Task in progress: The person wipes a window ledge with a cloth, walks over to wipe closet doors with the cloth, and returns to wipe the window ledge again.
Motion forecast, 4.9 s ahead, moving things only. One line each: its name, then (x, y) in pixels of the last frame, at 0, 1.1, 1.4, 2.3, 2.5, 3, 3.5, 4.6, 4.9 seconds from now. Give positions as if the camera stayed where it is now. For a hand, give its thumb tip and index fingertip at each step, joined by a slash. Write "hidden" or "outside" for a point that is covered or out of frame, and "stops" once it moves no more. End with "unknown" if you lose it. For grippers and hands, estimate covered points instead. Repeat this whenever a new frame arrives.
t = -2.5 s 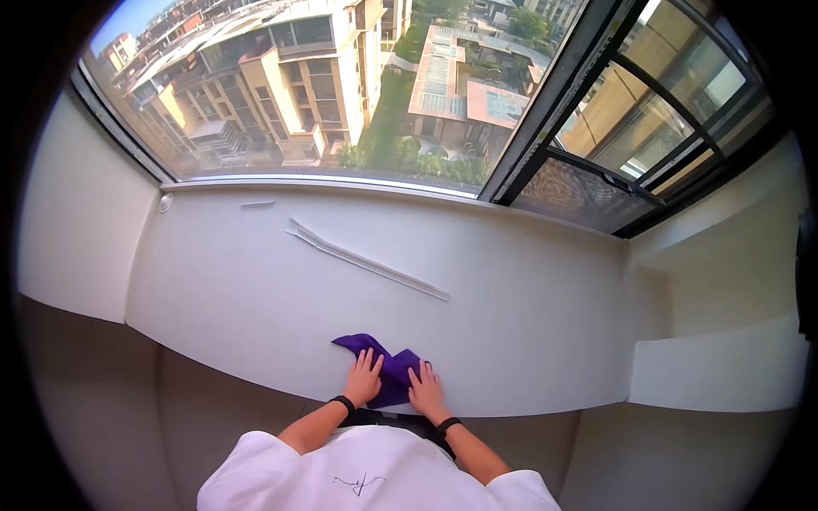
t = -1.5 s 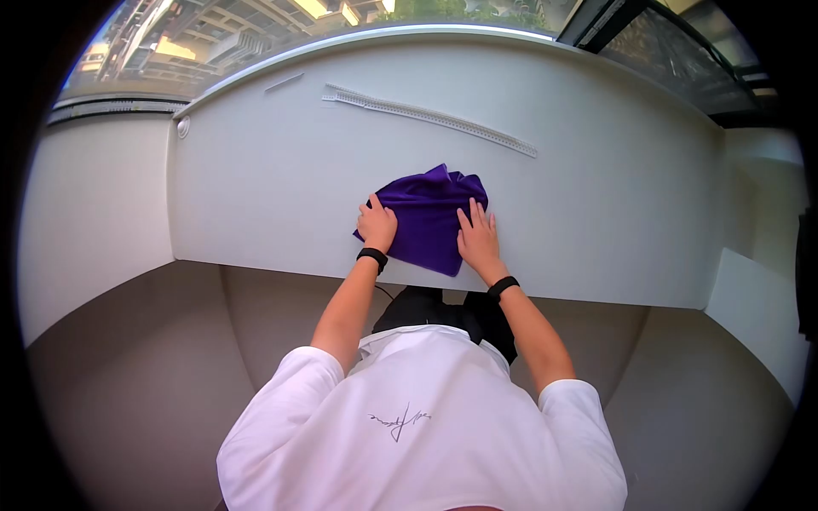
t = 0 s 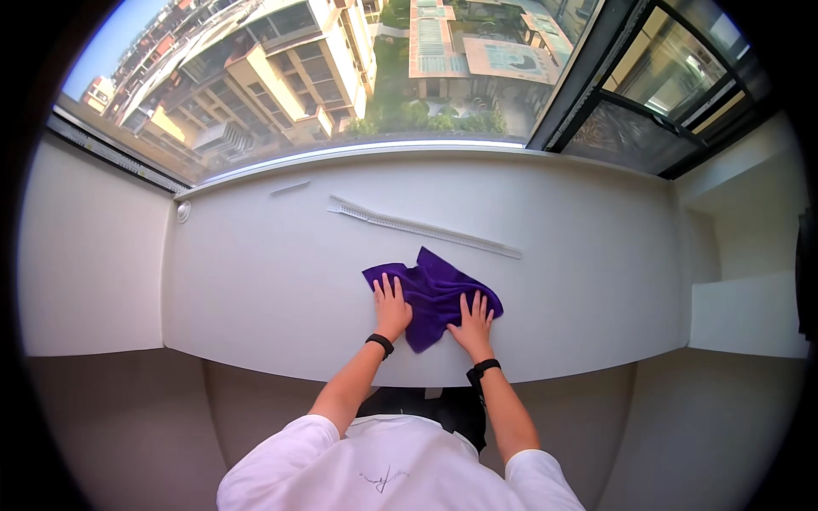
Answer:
purple cloth: (432, 295) (514, 284) (534, 310) (417, 297) (424, 296) (446, 300) (514, 331) (568, 330) (551, 324)
left hand: (403, 303)/(394, 277) (503, 298)/(493, 272) (514, 323)/(500, 293) (385, 301)/(377, 290) (414, 317)/(404, 303) (417, 306)/(408, 295) (499, 343)/(485, 333) (533, 346)/(522, 332) (530, 339)/(514, 323)
right hand: (448, 326)/(463, 293) (514, 331)/(524, 298) (551, 340)/(564, 304) (452, 299)/(448, 289) (447, 332)/(439, 320) (475, 298)/(470, 287) (544, 350)/(534, 338) (600, 340)/(599, 339) (565, 353)/(564, 332)

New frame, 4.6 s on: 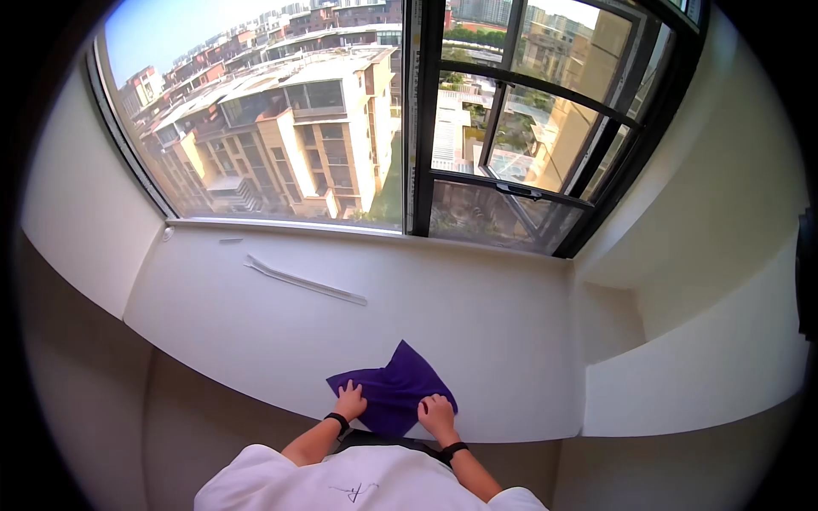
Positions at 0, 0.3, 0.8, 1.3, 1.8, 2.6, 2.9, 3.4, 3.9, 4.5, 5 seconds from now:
purple cloth: (395, 390) (378, 380) (328, 347) (341, 387) (329, 355) (466, 398) (490, 359) (488, 372) (500, 325) (539, 315) (535, 366)
left hand: (362, 398)/(358, 385) (357, 389)/(347, 373) (315, 351)/(303, 335) (331, 399)/(318, 380) (322, 362)/(311, 345) (459, 409)/(454, 387) (481, 344)/(472, 332) (470, 368)/(468, 351) (491, 333)/(488, 321) (535, 318)/(534, 310) (531, 355)/(529, 346)
right hand: (423, 403)/(426, 404) (386, 409)/(386, 389) (339, 369)/(335, 350) (367, 405)/(354, 389) (342, 389)/(333, 373) (482, 431)/(475, 414) (501, 372)/(501, 358) (506, 388)/(502, 375) (498, 353)/(498, 341) (530, 336)/(533, 324) (530, 395)/(540, 380)

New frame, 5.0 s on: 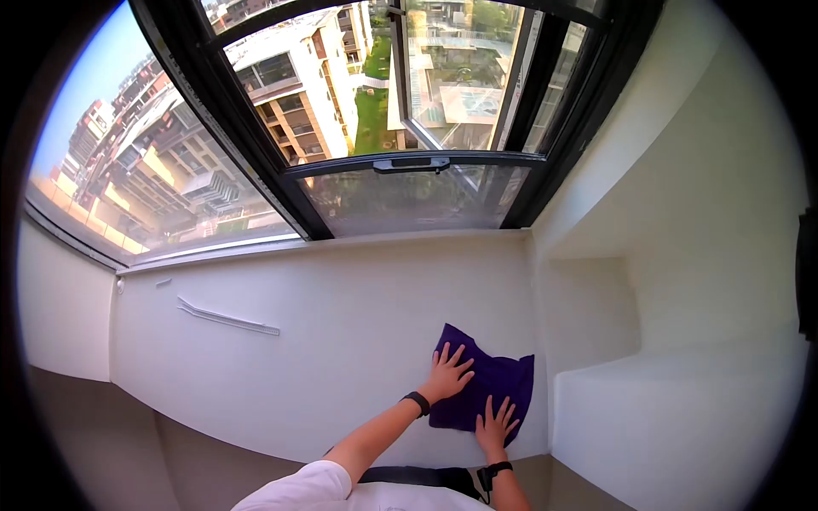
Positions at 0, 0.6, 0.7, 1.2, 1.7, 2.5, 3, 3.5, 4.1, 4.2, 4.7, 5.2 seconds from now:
purple cloth: (481, 383) (330, 427) (306, 431) (333, 441) (315, 438) (349, 445) (375, 446) (354, 448) (316, 445) (334, 448) (298, 445) (334, 450)
left hand: (471, 374)/(471, 359) (313, 438)/(306, 422) (289, 442)/(279, 430) (332, 457)/(330, 450) (306, 453)/(312, 445) (332, 458)/(325, 456) (359, 464)/(359, 453) (353, 456)/(363, 445) (322, 458)/(325, 446) (354, 457)/(353, 445) (287, 454)/(290, 440) (319, 456)/(316, 447)
right hand: (478, 417)/(490, 396) (357, 454)/(338, 439) (336, 456)/(315, 444) (362, 475)/(341, 468) (343, 469)/(320, 458) (381, 479)/(355, 467) (399, 467)/(374, 454) (377, 479)/(360, 475) (336, 472)/(315, 466) (352, 476)/(332, 473) (320, 462)/(301, 460) (356, 459)/(335, 455)

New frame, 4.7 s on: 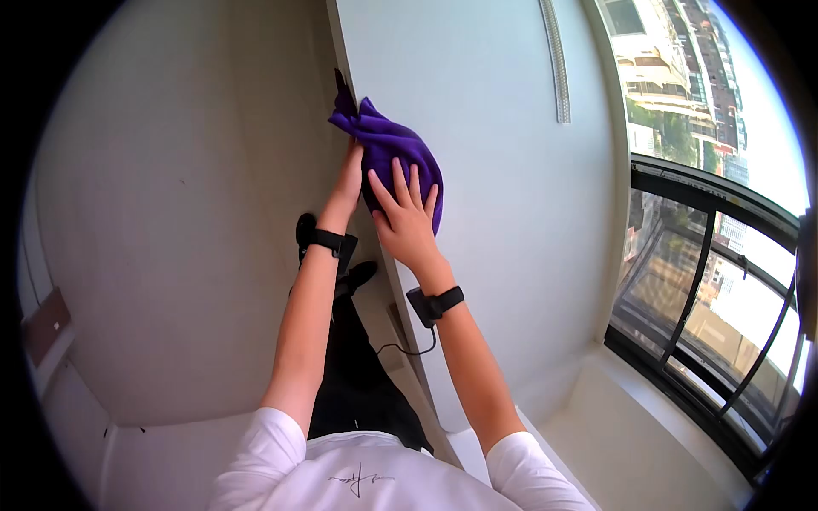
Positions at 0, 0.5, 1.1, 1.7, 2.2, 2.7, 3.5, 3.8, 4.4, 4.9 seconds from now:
purple cloth: (394, 158) (416, 232) (415, 132) (421, 27) outside outside outside outside outside (416, 14)
left hand: (358, 135)/(374, 128) (386, 202)/(383, 184) (397, 142)/(419, 103) (405, 33)/(422, 7) unknown
right hand: (380, 212)/(371, 175) (422, 279)/(419, 244) (391, 214)/(411, 183) (405, 76)/(435, 53) (379, 27)/(410, 5) outside outside outside (388, 14)/(397, 2) (371, 52)/(387, 31)

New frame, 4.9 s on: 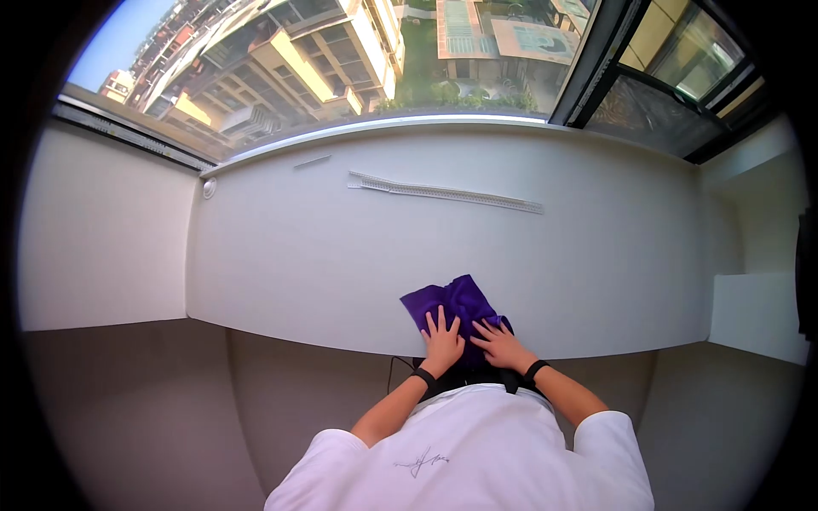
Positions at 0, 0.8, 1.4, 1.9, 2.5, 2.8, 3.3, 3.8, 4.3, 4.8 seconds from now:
purple cloth: (456, 316) (417, 329) (325, 308) (327, 318) (328, 306) (303, 286) (306, 324) (270, 326) (280, 303) (343, 285)
left hand: (458, 338)/(457, 316) (416, 354)/(409, 330) (331, 313)/(317, 300) unknown
right hand: (487, 353)/(471, 340) (457, 352)/(438, 341) (355, 338)/(350, 331) (344, 293)/(346, 288) (347, 330)/(333, 316) (326, 289)/(314, 275) (325, 344)/(308, 335) (284, 349)/(268, 338) (307, 302)/(296, 286) (366, 287)/(362, 264)

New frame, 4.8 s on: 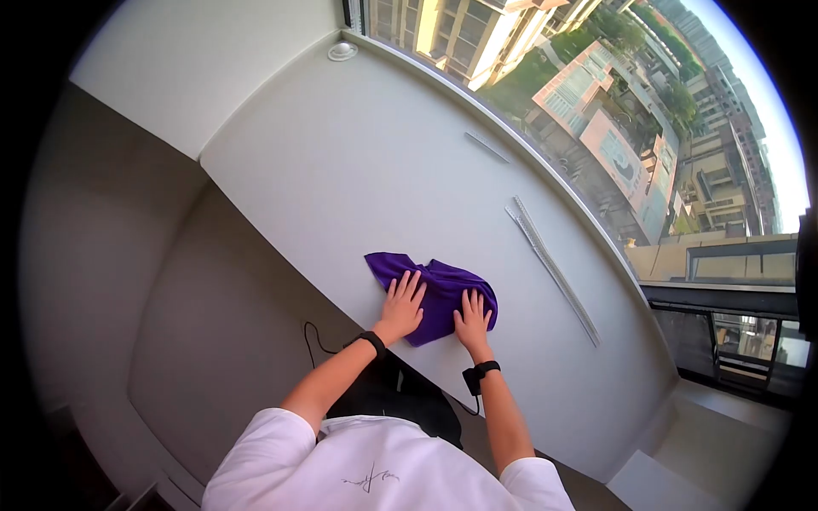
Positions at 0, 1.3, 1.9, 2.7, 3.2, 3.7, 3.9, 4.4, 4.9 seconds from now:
purple cloth: (435, 294) (486, 338) (486, 334) (429, 271) (442, 210) (488, 186) (464, 208) (434, 194) (363, 169)
left hand: (419, 311)/(424, 285) (461, 336)/(467, 311) (461, 336)/(470, 308) (405, 258)/(424, 239) (424, 216)/(441, 200) (478, 171)/(485, 157) (452, 208)/(466, 189) (414, 183)/(420, 165) (347, 184)/(350, 162)
right hand: (454, 312)/(465, 289) (495, 366)/(510, 344) (493, 363)/(510, 337) (427, 312)/(441, 286) (423, 260)/(431, 233) (481, 218)/(500, 202) (438, 255)/(453, 231) (458, 220)/(463, 206) (368, 211)/(369, 188)

